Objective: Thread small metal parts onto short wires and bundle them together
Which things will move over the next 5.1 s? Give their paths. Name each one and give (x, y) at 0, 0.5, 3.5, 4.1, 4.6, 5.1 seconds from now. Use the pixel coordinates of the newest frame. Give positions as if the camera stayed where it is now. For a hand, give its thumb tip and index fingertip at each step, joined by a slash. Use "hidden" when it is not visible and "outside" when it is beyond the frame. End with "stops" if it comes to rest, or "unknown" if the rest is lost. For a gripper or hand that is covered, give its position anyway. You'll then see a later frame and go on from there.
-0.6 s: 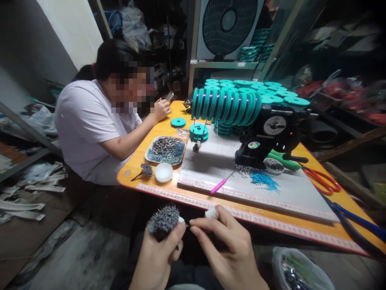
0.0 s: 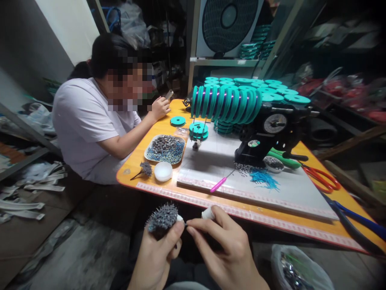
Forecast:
dark grey bundle of wired metal parts: (162, 218) (164, 219) (195, 167) stops
small blue-grey bundle of wired parts: hidden hidden (147, 147) (154, 225) (155, 236) (154, 238)
left hand: (184, 220)/(174, 226) (186, 220)/(173, 227) (164, 152)/(160, 153) (191, 230)/(187, 225) (195, 231)/(195, 226) (195, 238)/(190, 220)
right hand: (197, 227)/(189, 226) (195, 226)/(189, 223) (207, 224)/(202, 224) (202, 228)/(197, 230) stops

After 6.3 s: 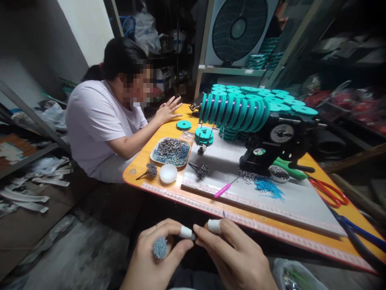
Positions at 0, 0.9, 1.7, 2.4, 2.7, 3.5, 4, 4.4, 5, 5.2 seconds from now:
grey bundle of wired metal parts: (151, 170) (151, 170) (151, 170) (151, 170) (151, 170) (161, 218) (171, 230) (159, 229) (159, 228) (159, 226)
small blue-grey bundle of wired parts: (160, 247) (166, 239) (149, 259) (135, 256) (130, 254) (145, 222) (153, 233) hidden hidden hidden
thin line with threaded parts: (224, 214) (217, 211) hidden hidden (219, 146) stops
left hand: (191, 238)/(188, 243) (193, 245)/(188, 237) (185, 268)/(176, 285) unknown
right hand: (209, 238)/(196, 230) (203, 247)/(202, 250) (202, 237)/(193, 237) (213, 186)/(195, 172) (176, 257)/(173, 252) (187, 222)/(181, 227) (190, 227)/(186, 235) (191, 230)/(185, 232) (190, 236)/(183, 238) (190, 237)/(182, 237)

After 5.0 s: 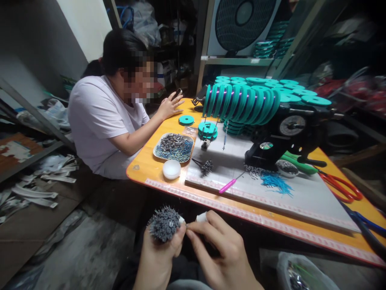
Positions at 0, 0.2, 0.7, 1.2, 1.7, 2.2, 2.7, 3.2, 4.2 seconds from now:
grey bundle of wired metal parts: (164, 225) (163, 223) (165, 218) (165, 213) (165, 213) (168, 214) (172, 217) (168, 225) (154, 163)
left hand: (187, 224)/(174, 219) (186, 221)/(176, 228) (185, 219)/(173, 229) (184, 214)/(171, 226) (184, 215)/(172, 227) (185, 215)/(174, 224) (188, 221)/(179, 225) (190, 231)/(181, 227) (145, 170)/(146, 164)
right hand: (196, 232)/(188, 234) (196, 233)/(187, 233) (195, 232)/(187, 232) (195, 229)/(187, 227) (194, 226)/(187, 224) (195, 225)/(187, 220) (195, 229)/(188, 221) (190, 239)/(194, 215) (206, 232)/(197, 231)

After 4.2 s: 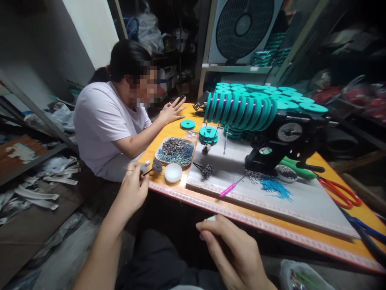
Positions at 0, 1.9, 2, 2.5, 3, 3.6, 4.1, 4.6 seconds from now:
small blue-grey bundle of wired parts: (144, 168) (180, 225) (182, 227) (182, 225) (188, 233) (177, 227) (155, 236) (163, 248)
thin line with threaded parts: (226, 144) (226, 144) (226, 144) (226, 144) (226, 144) (226, 144) (226, 144) (208, 210)
left hand: (148, 173)/(148, 167) (190, 226)/(186, 236) (192, 228)/(187, 236) (194, 228)/(189, 239) (197, 235)/(189, 250) (184, 227)/(178, 242) (165, 228)/(161, 237) (175, 226)/(170, 231)
right hand: (207, 235)/(198, 233) (204, 224)/(201, 224) (204, 224)/(202, 224) (201, 230)/(196, 226) (206, 235)/(198, 227) (194, 244)/(195, 256) (199, 249)/(187, 242) (202, 251)/(206, 266)

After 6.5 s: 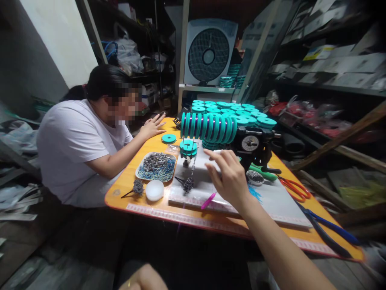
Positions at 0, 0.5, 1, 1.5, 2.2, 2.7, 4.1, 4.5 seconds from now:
small blue-grey bundle of wired parts: hidden hidden (150, 260) (140, 266) (143, 254) (155, 242) (173, 238) (180, 242)
thin line with threaded parts: (193, 171) (194, 165) (195, 159) stops
right hand: (205, 165)/(201, 152) (209, 170)/(210, 183) outside (166, 220)/(169, 220) (162, 189)/(162, 189) (170, 193)/(171, 197) (197, 237)/(194, 242) (188, 242)/(185, 248)

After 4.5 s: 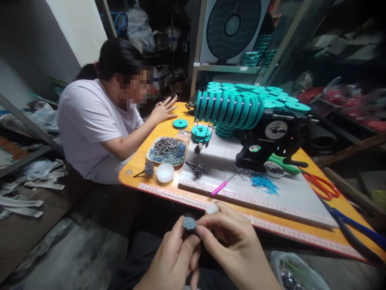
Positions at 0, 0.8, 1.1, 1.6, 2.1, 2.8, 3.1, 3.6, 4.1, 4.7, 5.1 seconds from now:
small blue-grey bundle of wired parts: (189, 223) (169, 222) (175, 221) (162, 220) (170, 220) (177, 222) (178, 222) (178, 222) (183, 224) (173, 224) (169, 225)
left hand: (198, 230)/(200, 232) (180, 224)/(179, 238) (187, 225)/(185, 234) (177, 218)/(167, 233) (183, 222)/(181, 234) (188, 227)/(186, 239) (187, 226)/(184, 239) (188, 226)/(184, 239) (192, 228)/(188, 240) (180, 222)/(176, 240) (177, 222)/(173, 240)
right hand: (199, 224)/(195, 229) (203, 229)/(197, 230) (200, 230)/(194, 228) (197, 237)/(196, 246) (204, 226)/(201, 228) (197, 230)/(193, 235) (200, 229)/(196, 237) (199, 230)/(196, 238) (199, 228)/(195, 231) (202, 229)/(197, 228) (199, 233)/(193, 231)

